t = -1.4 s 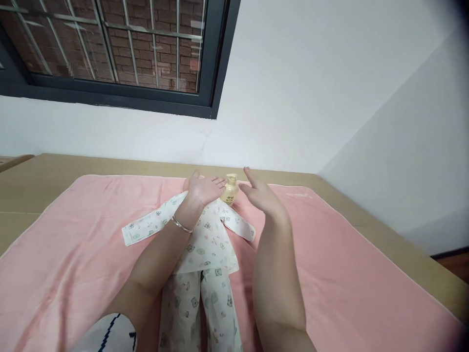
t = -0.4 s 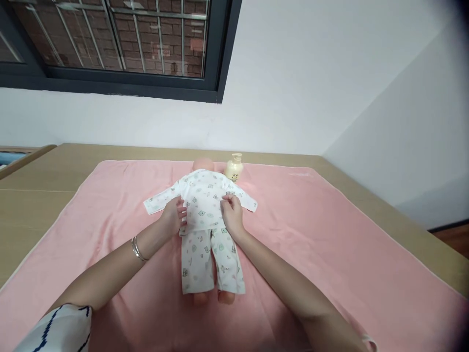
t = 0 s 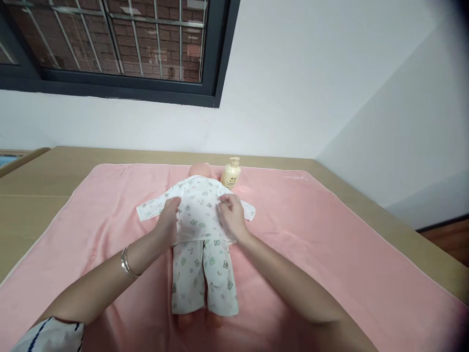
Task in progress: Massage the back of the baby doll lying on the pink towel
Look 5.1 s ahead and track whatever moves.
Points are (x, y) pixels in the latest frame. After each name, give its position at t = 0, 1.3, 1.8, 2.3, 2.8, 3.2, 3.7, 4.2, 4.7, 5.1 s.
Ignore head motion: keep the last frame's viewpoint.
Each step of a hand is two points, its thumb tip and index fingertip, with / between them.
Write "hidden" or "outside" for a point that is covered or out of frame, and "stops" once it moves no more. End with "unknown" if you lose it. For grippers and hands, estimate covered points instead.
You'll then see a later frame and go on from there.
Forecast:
left hand: (180, 198)/(180, 199) (209, 197)/(223, 185) unknown
right hand: (222, 202)/(220, 197) (213, 197)/(211, 163) (175, 269)/(191, 208) (188, 250)/(202, 205) (205, 185)/(197, 181) (197, 189)/(192, 183) (197, 188)/(198, 179) (200, 188)/(202, 179) (201, 185)/(201, 181) (213, 175)/(210, 169)

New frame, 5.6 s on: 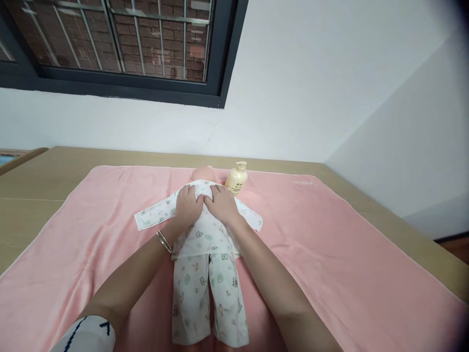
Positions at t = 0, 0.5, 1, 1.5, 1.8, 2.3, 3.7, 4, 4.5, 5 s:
left hand: (199, 195)/(197, 187) (198, 197)/(198, 193) (200, 196)/(202, 194) (201, 197)/(201, 194) (200, 197)/(197, 187) (201, 197)/(199, 196) (198, 195)/(198, 186) (198, 195)/(199, 187) (214, 177)/(213, 168) (213, 158)/(227, 160)
right hand: (205, 194)/(208, 188) (206, 196)/(207, 195) (208, 195)/(209, 197) (207, 195)/(207, 194) (207, 194)/(208, 189) (207, 197)/(209, 199) (206, 194)/(205, 183) (208, 193)/(205, 183) (231, 173)/(228, 162) (238, 171)/(230, 163)

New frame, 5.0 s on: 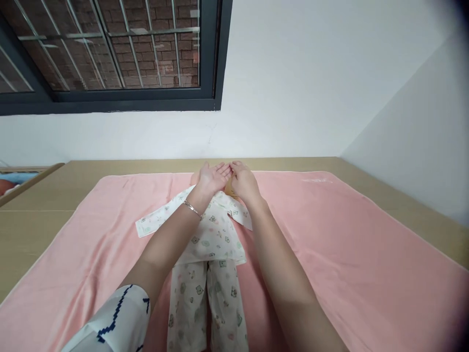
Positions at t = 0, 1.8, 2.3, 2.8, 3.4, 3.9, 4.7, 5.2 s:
left hand: (207, 163)/(223, 163) (163, 236)/(179, 212) (212, 284)/(218, 226) (188, 242)/(177, 187) (192, 193)/(201, 193) (183, 188)/(182, 181) (186, 194)/(188, 189) (191, 197)/(191, 191)
right hand: (233, 174)/(226, 166) (174, 326)/(166, 258) (206, 240)/(182, 210) (175, 265)/(159, 216) (194, 211)/(182, 187) (189, 212)/(186, 191) (195, 201)/(196, 191) (199, 199)/(198, 190)

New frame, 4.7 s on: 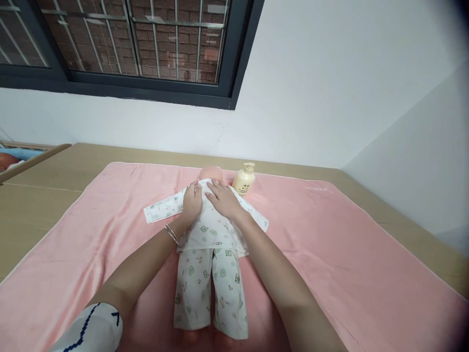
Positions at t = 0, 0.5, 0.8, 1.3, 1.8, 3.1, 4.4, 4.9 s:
left hand: (198, 186)/(199, 181) (202, 189)/(203, 184) (199, 187)/(201, 183) (212, 201)/(213, 189) (211, 197)/(206, 185) (209, 194)/(206, 187) (209, 193)/(206, 185) (228, 156)/(235, 159)
right hand: (206, 193)/(207, 184) (210, 191)/(209, 184) (201, 202)/(199, 190) (214, 186)/(208, 184) (217, 190)/(218, 193) (215, 194)/(216, 193) (215, 193)/(217, 186) (248, 176)/(252, 161)

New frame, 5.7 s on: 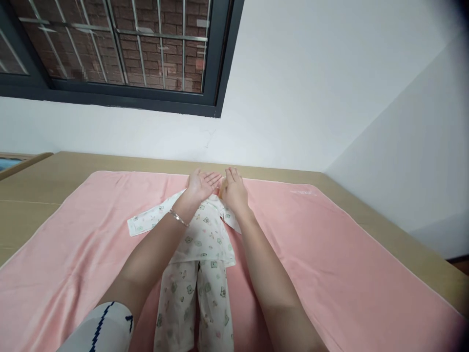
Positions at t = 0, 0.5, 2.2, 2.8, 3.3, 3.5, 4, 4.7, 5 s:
left hand: (201, 169)/(214, 171) (186, 184)/(197, 182) unknown

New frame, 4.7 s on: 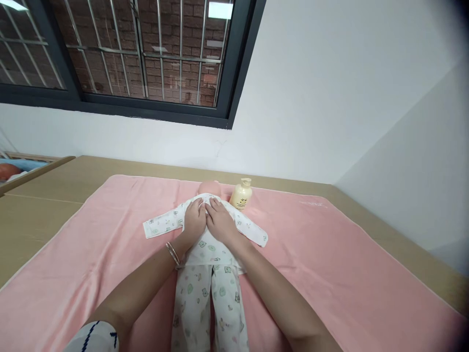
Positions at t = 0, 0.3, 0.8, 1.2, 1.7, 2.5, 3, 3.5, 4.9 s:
left hand: (202, 204)/(204, 199) (202, 205)/(205, 200) (204, 207)/(207, 201) (204, 209)/(204, 201) (204, 209)/(201, 198) (205, 209)/(205, 199) (209, 209)/(207, 201) (212, 209)/(208, 199) (207, 209)/(206, 204)
right hand: (208, 213)/(206, 203) (210, 212)/(209, 203) (207, 215)/(206, 203) (211, 208)/(212, 201) (211, 209)/(213, 199) (212, 209)/(214, 198) (215, 209)/(218, 209) (214, 208)/(215, 200) (213, 210)/(218, 199)

